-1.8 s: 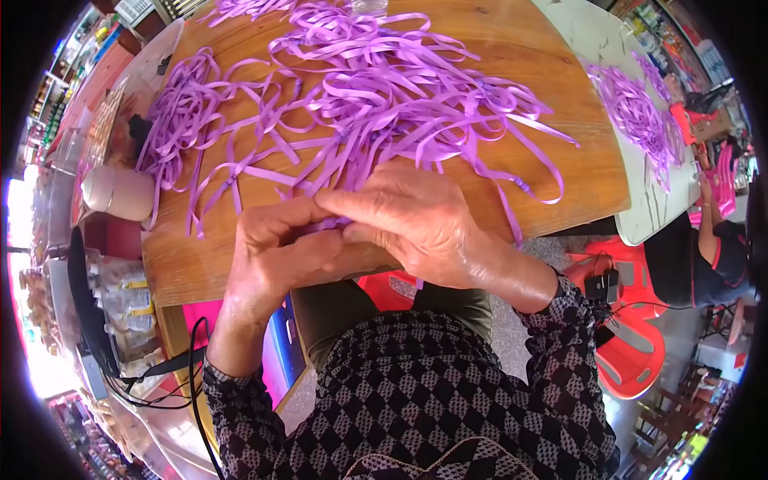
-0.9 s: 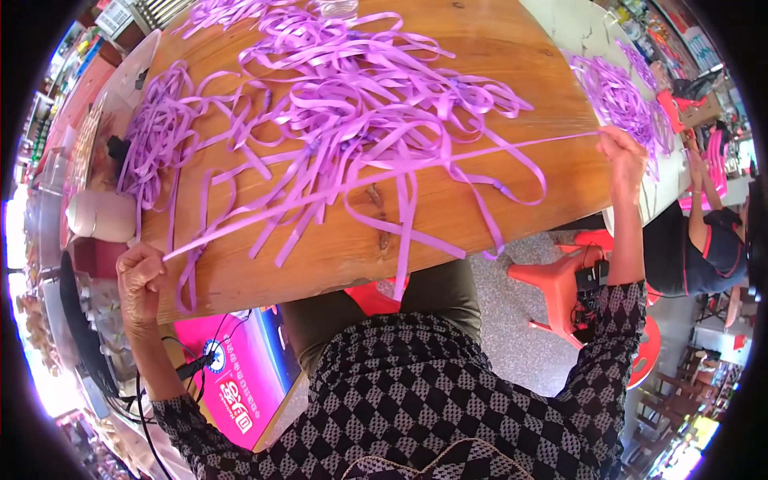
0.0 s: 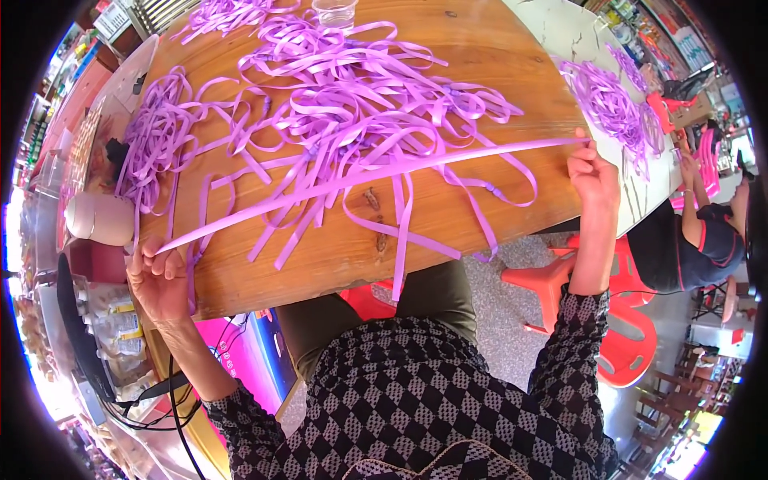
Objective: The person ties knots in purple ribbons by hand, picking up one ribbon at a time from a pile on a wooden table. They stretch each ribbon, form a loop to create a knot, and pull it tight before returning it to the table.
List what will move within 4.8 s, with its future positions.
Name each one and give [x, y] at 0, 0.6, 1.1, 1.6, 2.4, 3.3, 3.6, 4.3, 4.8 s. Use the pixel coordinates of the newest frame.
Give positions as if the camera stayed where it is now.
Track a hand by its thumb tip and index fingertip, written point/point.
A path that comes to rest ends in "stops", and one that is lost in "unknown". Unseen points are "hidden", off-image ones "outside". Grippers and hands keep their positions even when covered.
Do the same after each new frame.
purple ribbon: [366, 176] [382, 195] [356, 205] [361, 227] [368, 228] [373, 250] stops
left hand: [135, 254]/[140, 260] [132, 267]/[138, 271] [139, 264]/[140, 237] [294, 228]/[293, 219] [364, 243]/[359, 236] [357, 254]/[355, 250] [359, 253]/[359, 248] [361, 249]/[353, 246] [350, 257]/[347, 251]
right hand: [589, 146]/[586, 135] [587, 152]/[582, 149] [597, 151]/[588, 139] [446, 191]/[418, 144] [366, 254]/[353, 209] [388, 241]/[388, 238] [384, 233]/[384, 231] [372, 255]/[360, 235] [388, 255]/[389, 248]

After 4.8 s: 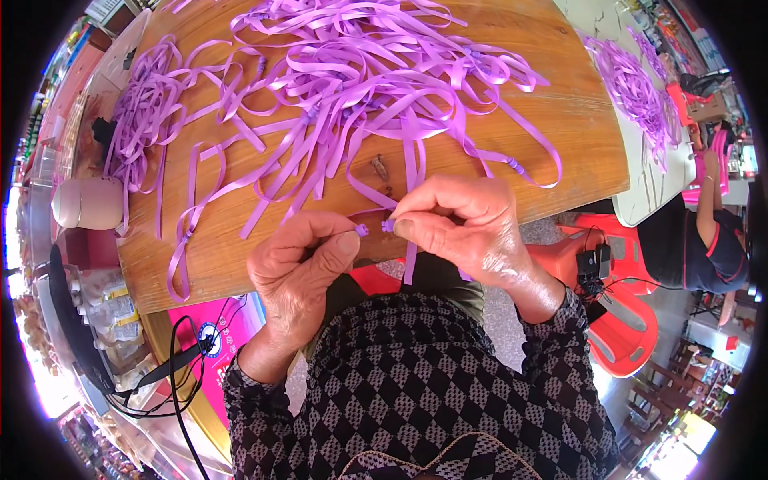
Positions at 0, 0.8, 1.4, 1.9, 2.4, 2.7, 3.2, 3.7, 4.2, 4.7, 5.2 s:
purple ribbon: [377, 223] [379, 236] [381, 238] [382, 241] [382, 241] [379, 235] [380, 241] [375, 239] [378, 247] [380, 236] [375, 237]
left hand: [354, 236]/[351, 229] [362, 243]/[361, 236] [368, 245]/[366, 239] [368, 246]/[367, 243] [371, 249]/[372, 239] [369, 242]/[369, 231] [373, 247]/[366, 238] [362, 247]/[358, 235] [371, 252]/[363, 241] [374, 243]/[368, 226] [370, 241]/[359, 231]
right hand: [398, 234]/[399, 226] [397, 240]/[394, 231] [398, 243]/[395, 234] [397, 245]/[398, 237] [394, 245]/[391, 237] [391, 238]/[390, 228] [391, 231]/[394, 226] [391, 239]/[393, 231] [389, 241]/[392, 235] [386, 231]/[393, 226] [385, 242]/[381, 227]

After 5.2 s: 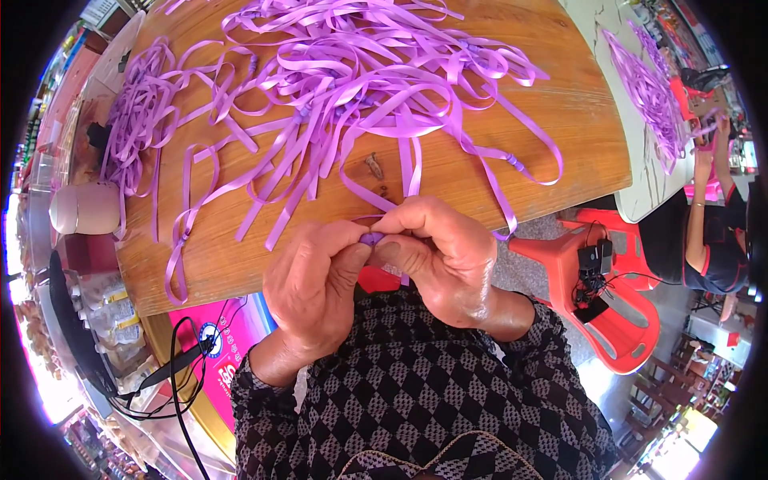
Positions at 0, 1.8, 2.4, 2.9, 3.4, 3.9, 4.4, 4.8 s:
purple ribbon: [371, 239] [378, 244] [201, 52] [104, 130] hidden hidden hidden hidden
left hand: [366, 242]/[354, 233] [378, 256]/[376, 242] unknown
right hand: [381, 244]/[377, 228] [375, 246]/[377, 242] [435, 130]/[422, 78] [478, 120]/[466, 78] [502, 136]/[495, 126] [462, 187]/[435, 174] [413, 99]/[409, 81] [480, 63]/[467, 61]

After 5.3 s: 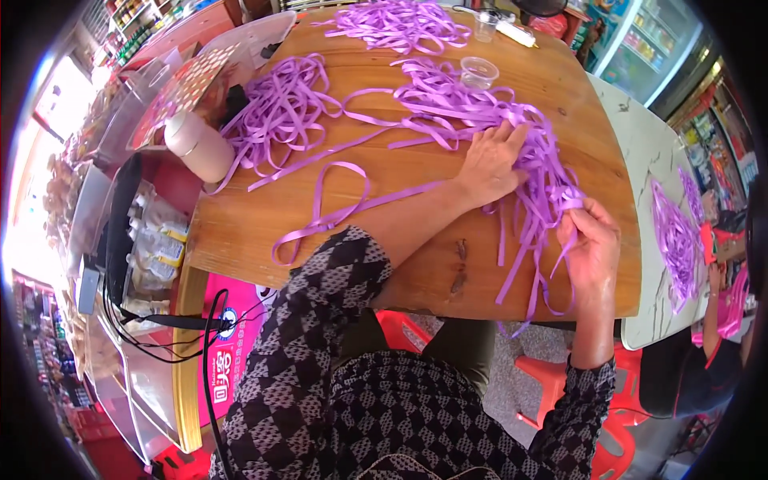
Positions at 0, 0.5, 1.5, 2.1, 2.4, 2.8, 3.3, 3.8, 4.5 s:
purple ribbon: [326, 223] [333, 216] [472, 171] [472, 150] [428, 180] [475, 196] [481, 253] [464, 236] [464, 253]
large tangled pile of purple ribbons: [510, 134] [501, 137] [518, 158] stops
left hand: [524, 176]/[525, 126] [335, 224]/[328, 201] [470, 134]/[472, 136] [443, 103]/[444, 104] [359, 141]/[361, 126] [446, 220]/[461, 203] [457, 255]/[454, 252] [456, 238]/[464, 233] [453, 265]/[459, 254]
right hand: [576, 202]/[570, 201] [566, 207]/[560, 203] [473, 166]/[463, 106] [479, 157]/[464, 132] [517, 193]/[512, 197] [510, 210]/[503, 215] [494, 260]/[494, 259] [461, 276]/[457, 270] [465, 240]/[470, 229]

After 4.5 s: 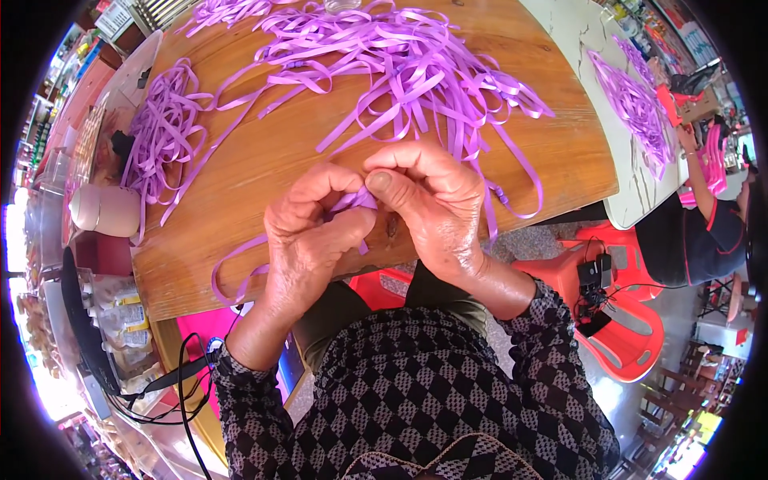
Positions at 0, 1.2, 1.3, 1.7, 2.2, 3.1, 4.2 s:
purple ribbon: [358, 199] [358, 205] [359, 203] [366, 206] [369, 210] [376, 207] [390, 233]
left hand: [368, 213]/[369, 198] [348, 197]/[357, 205] [347, 194]/[356, 202] [351, 194]/[361, 208] [357, 201]/[368, 207] [366, 228]/[379, 196] [374, 258]/[369, 226]
right hand: [367, 180]/[369, 164] [372, 222]/[372, 198] [371, 222]/[371, 198] [373, 219]/[377, 193] [376, 218]/[385, 197] [396, 199]/[400, 191] [407, 225]/[410, 222]

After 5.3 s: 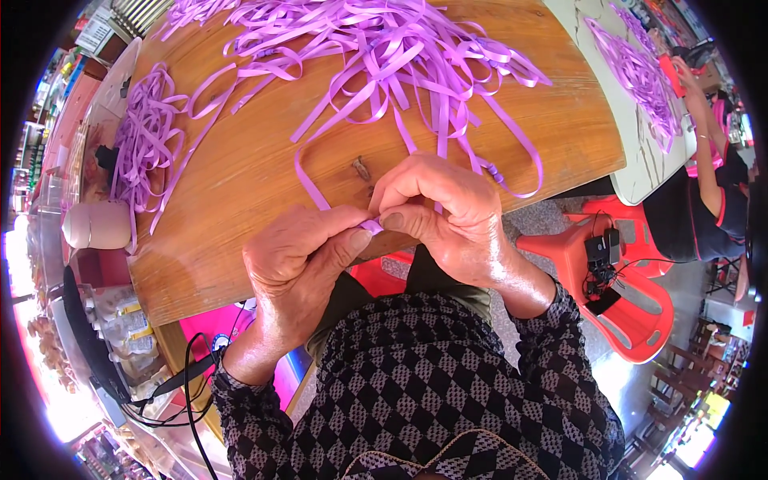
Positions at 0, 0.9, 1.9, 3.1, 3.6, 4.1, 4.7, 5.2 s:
purple ribbon: [372, 226] [369, 229] [373, 225] [372, 232] [377, 234] [382, 234] [378, 243] [378, 243]
left hand: [364, 240]/[361, 219] [356, 225]/[359, 225] [362, 222]/[366, 219] [369, 239]/[370, 231] [364, 239]/[366, 227] [369, 233]/[373, 228] [369, 241]/[368, 246] [381, 247]/[376, 245]
right hand: [383, 218]/[390, 208] [381, 224]/[384, 208] [386, 235]/[392, 215] [380, 233]/[382, 215] [378, 248]/[372, 211] [378, 250]/[372, 211] [382, 249]/[384, 231] [387, 245]/[389, 229]

